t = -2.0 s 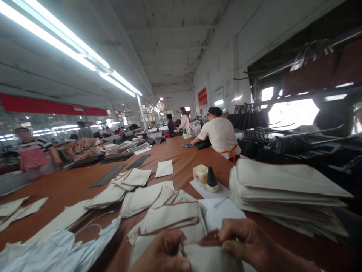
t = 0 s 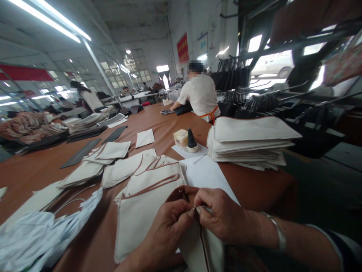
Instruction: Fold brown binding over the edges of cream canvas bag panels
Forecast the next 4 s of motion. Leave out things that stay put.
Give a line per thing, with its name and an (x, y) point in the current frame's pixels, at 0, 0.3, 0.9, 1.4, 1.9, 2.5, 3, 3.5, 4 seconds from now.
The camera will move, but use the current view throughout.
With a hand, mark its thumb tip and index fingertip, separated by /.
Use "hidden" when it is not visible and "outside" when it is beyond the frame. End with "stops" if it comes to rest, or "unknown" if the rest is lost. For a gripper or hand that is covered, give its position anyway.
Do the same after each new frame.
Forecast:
cream canvas pouch with brown trim: (201, 243) (201, 244) (201, 244) (201, 241) (202, 242) (205, 243) (205, 241) (207, 243) (213, 231)
left hand: (198, 211)/(198, 224) (201, 213)/(198, 222) (195, 220)/(192, 223) (202, 218)/(194, 225) (199, 218)/(192, 226) (203, 239)/(193, 224) (200, 213)/(198, 224) (200, 217)/(196, 223) (187, 224)/(187, 220)
right hand: (201, 211)/(199, 211) (199, 212)/(199, 212) (204, 221)/(203, 229) (214, 203)/(200, 197) (210, 222)/(209, 222) (203, 218)/(214, 221) (205, 214)/(214, 220) (207, 216)/(214, 224) (209, 186)/(211, 193)

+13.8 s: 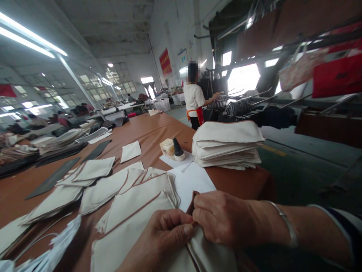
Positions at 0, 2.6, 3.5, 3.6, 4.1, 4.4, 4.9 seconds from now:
cream canvas pouch with brown trim: (203, 249) (189, 232) (186, 245) (188, 245) (188, 244) (190, 241) (189, 238)
left hand: (196, 227)/(196, 232) (172, 248)/(175, 232) (183, 226)/(176, 228) (186, 227)/(178, 229) (187, 218)/(185, 226) (186, 226)/(184, 230) (184, 212)/(180, 227)
right hand: (200, 223)/(205, 227) (183, 236)/(180, 211) (186, 225)/(182, 225) (188, 225)/(186, 227) (187, 220)/(182, 219) (186, 214)/(189, 219) (186, 210)/(189, 213)

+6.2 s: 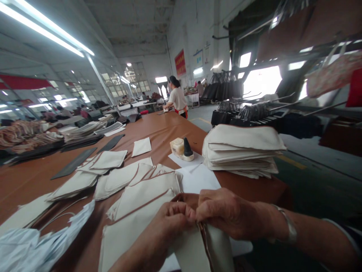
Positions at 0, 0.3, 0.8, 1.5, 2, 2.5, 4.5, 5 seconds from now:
cream canvas pouch with brown trim: (201, 242) (203, 242) (222, 257) (222, 223) (233, 106) (240, 132) hidden hidden
cream canvas pouch with brown trim: (129, 236) (129, 236) (129, 236) (129, 236) (129, 236) (150, 231) hidden hidden
left hand: (197, 221)/(193, 225) (200, 215)/(191, 224) (203, 224)/(194, 237) (193, 193)/(188, 208) (160, 171)/(156, 161) (163, 199)/(161, 198) unknown
right hand: (205, 221)/(198, 227) (213, 227)/(201, 227) (206, 230)/(216, 232) (207, 191)/(202, 177) (243, 109)/(247, 110) (249, 126)/(256, 121) unknown

